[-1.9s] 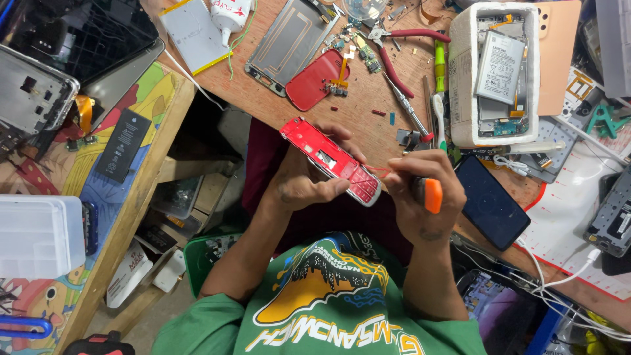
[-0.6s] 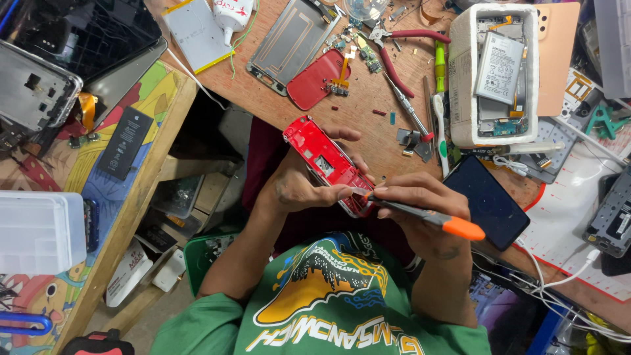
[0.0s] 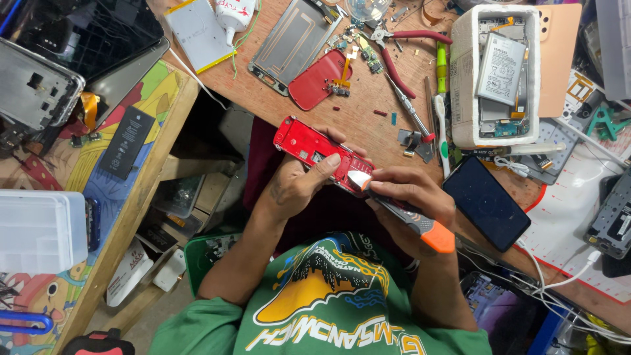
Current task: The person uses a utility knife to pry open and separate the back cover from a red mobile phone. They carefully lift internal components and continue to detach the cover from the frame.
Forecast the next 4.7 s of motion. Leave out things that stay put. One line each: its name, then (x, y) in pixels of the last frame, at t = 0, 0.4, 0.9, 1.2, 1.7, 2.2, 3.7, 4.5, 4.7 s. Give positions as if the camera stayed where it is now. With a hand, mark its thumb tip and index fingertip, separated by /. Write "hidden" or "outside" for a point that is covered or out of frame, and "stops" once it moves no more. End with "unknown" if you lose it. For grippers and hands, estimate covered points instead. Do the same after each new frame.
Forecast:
red keypad mobile phone: (325, 157) (321, 154) (317, 153) (317, 154) (316, 152) (318, 154) (323, 134) (313, 126) (319, 125)
orange and grey opener knife: (404, 212) (397, 203) (399, 186) (395, 189) (394, 187) (395, 184) (396, 192) (370, 145) (370, 145)
thin red plastic trim frame: hidden hidden hidden hidden hidden hidden (358, 130) (346, 124) (354, 126)
left hand: (334, 159)/(338, 138) (342, 158)/(333, 135) (340, 159)/(329, 134) (340, 156)/(330, 137) (334, 153)/(330, 134) (335, 151)/(329, 135) (338, 136)/(337, 112) (325, 131)/(323, 100) (332, 131)/(326, 101)
right hand: (370, 200)/(376, 184) (361, 194)/(374, 176) (366, 189)/(376, 166) (363, 187)/(374, 166) (363, 190)/(371, 165) (364, 188)/(371, 163) (370, 166)/(378, 148) (378, 159)/(383, 135) (349, 160)/(354, 144)

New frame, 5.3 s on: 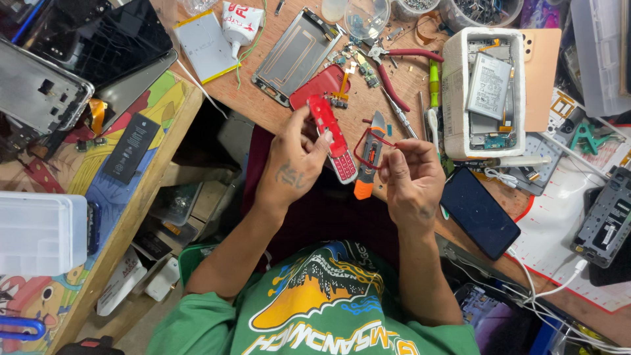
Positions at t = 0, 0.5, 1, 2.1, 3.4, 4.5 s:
red keypad mobile phone: (331, 139) (334, 131) (334, 131) (334, 131) (341, 131) (341, 123)
orange and grey opener knife: (371, 156) (371, 156) (371, 156) (371, 156) (396, 174) (426, 167)
thin red plastic trim frame: (375, 150) (371, 162) (307, 179) hidden hidden hidden
left hand: (330, 134)/(317, 117) (328, 141)/(328, 141) (287, 178)/(286, 178) (229, 234)/(223, 233) (334, 166)/(329, 149) (337, 168)/(330, 156)
right hand: (396, 154)/(400, 146) (394, 162)/(392, 153) (382, 166)/(387, 155) (345, 207)/(363, 155) (369, 172)/(373, 161) (394, 167)/(395, 156)

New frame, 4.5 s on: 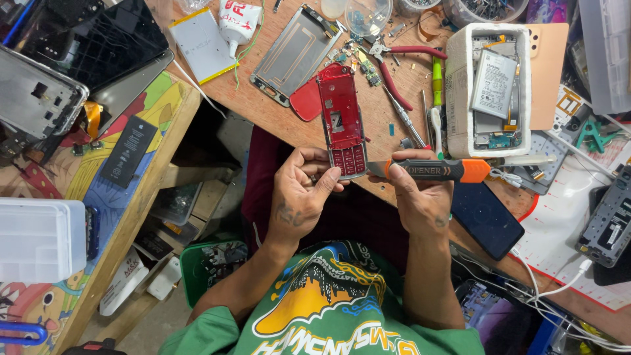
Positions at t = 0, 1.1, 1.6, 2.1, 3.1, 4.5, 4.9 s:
red keypad mobile phone: (342, 123) (347, 122) (355, 121) (341, 118) (339, 118) (348, 121) (348, 120)
orange and grey opener knife: (429, 170) (418, 166) (414, 166) (401, 197) (412, 183) (403, 177) (406, 177)
right hand: (396, 168)/(397, 156) (388, 167)/(391, 152) (398, 163)/(394, 153) (366, 178)/(379, 167) (382, 174)/(382, 161) stops

